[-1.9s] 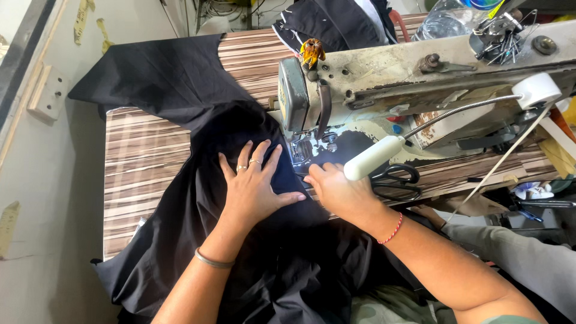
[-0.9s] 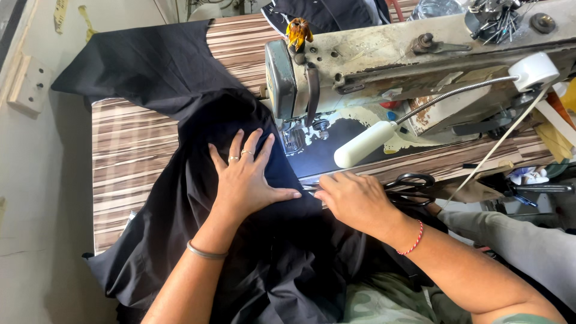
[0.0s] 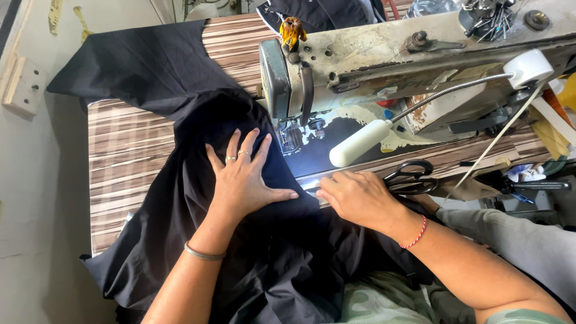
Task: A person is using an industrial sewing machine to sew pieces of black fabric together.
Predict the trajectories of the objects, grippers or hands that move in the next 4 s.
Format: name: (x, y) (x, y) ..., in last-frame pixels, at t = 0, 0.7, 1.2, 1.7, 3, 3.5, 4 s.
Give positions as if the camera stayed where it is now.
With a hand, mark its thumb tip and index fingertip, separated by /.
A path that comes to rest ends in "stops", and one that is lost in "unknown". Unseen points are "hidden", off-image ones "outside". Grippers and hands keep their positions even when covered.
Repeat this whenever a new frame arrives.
black fabric garment: (216, 180) (215, 181) (217, 182) (220, 158) (230, 151) (235, 153) (283, 186)
small metal thread snips: (313, 190) (318, 192) (320, 187) (329, 129) (338, 130) stops
black-handled scissors: (403, 178) (401, 174) (408, 168) (393, 154) stops
left hand: (295, 196)/(269, 139) (296, 196)/(269, 139) (297, 196)/(269, 140) (317, 251)/(327, 239) unknown
right hand: (320, 194)/(330, 190) (324, 202)/(329, 191) (329, 185)/(339, 184) (334, 135)/(328, 123) (292, 217)/(289, 190) (367, 237)/(373, 229) (521, 192)/(516, 188)

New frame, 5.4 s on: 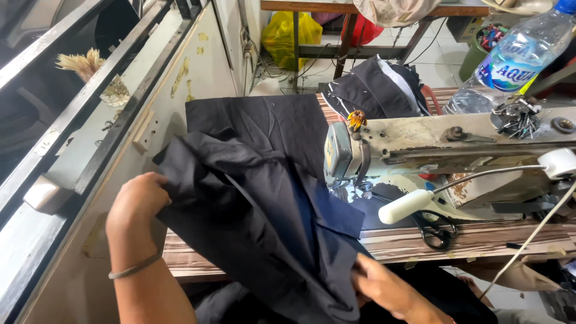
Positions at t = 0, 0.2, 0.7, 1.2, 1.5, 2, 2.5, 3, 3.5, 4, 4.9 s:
black fabric garment: (261, 202) (256, 216) (250, 220) (251, 214) (245, 216) (256, 206) (280, 242) (245, 188) (259, 193) (254, 238) (260, 234)
left hand: (165, 198)/(170, 177) (140, 194)/(131, 149) (125, 233)/(107, 217) (119, 246)/(105, 231) (98, 222)/(77, 215) (299, 299)/(319, 293) (196, 278)/(205, 278) (223, 30)/(210, 28) (242, 150)/(243, 147) (256, 220)/(272, 194) (280, 174)/(280, 156)
right hand: (350, 274)/(337, 270) (344, 253)/(336, 243) (352, 250)/(349, 275) (360, 244)/(359, 254) (354, 253)/(353, 262) (316, 290)/(321, 222) (398, 323)/outside (288, 238)/(308, 246) (323, 234)/(306, 217) (354, 278)/(335, 269) (310, 235)/(321, 248)

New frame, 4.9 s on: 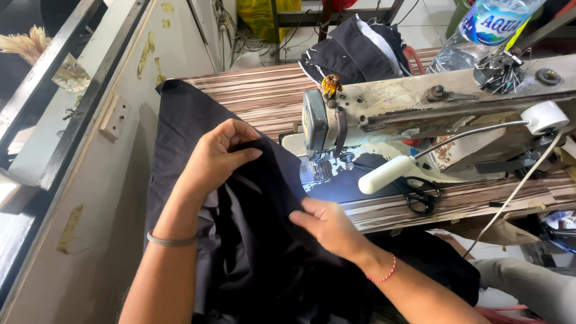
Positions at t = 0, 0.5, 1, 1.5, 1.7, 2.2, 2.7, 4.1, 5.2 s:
black fabric garment: (243, 216) (238, 204) (235, 203) (243, 214) (238, 215) (237, 215) (240, 218) (239, 208) (237, 206)
left hand: (258, 153)/(257, 134) (290, 160)/(291, 155) (291, 161)/(288, 157) (269, 156)/(269, 142) (269, 159)/(268, 139) (270, 163)/(269, 143) (316, 184)/(317, 178) (308, 175)/(305, 161) (321, 197)/(317, 174)
right hand: (295, 212)/(307, 224) (292, 218)/(320, 218) (297, 217)/(306, 213) (285, 197)/(298, 188) (288, 201)/(297, 193) (283, 206)/(289, 199) (336, 231)/(341, 228) (338, 181)/(324, 177) (340, 176)/(321, 169)

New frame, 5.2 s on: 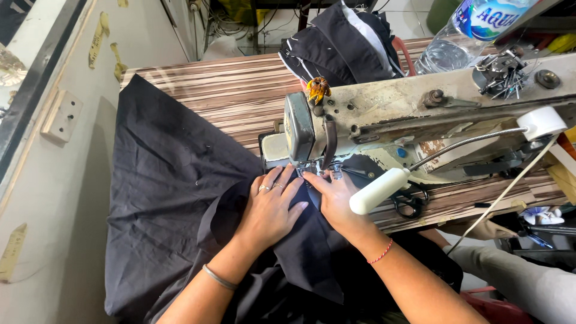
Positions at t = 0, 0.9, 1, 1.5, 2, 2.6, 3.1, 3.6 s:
black fabric garment: (212, 221) (205, 215) (204, 214) (204, 214) (208, 196) (211, 201) (201, 219) (200, 218)
left hand: (305, 205)/(300, 180) (303, 207)/(298, 186) (302, 207)/(298, 186) (304, 207)/(297, 185) (303, 207)/(298, 183) (295, 192)/(295, 186) (293, 193)/(293, 191) (316, 182)/(313, 172)
right hand: (324, 181)/(304, 175) (478, 183)/(494, 160) (478, 183)/(492, 162) stops

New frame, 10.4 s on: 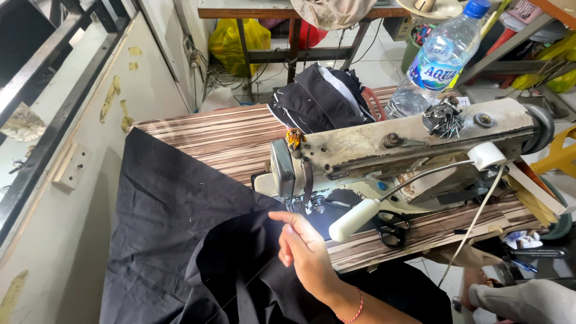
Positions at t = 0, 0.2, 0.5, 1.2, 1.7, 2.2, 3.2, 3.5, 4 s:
small metal thread snips: (338, 204) (338, 204) (338, 204) (338, 206) (325, 204) (334, 204) (328, 206) (338, 208) (338, 208)
right hand: (286, 228)/(271, 218) (293, 238)/(281, 218) (292, 254)/(272, 248) (336, 201)/(336, 203) (330, 198)/(329, 203) (345, 204)/(337, 198) (330, 211)/(326, 208) (303, 222)/(294, 213) (300, 234)/(290, 227)

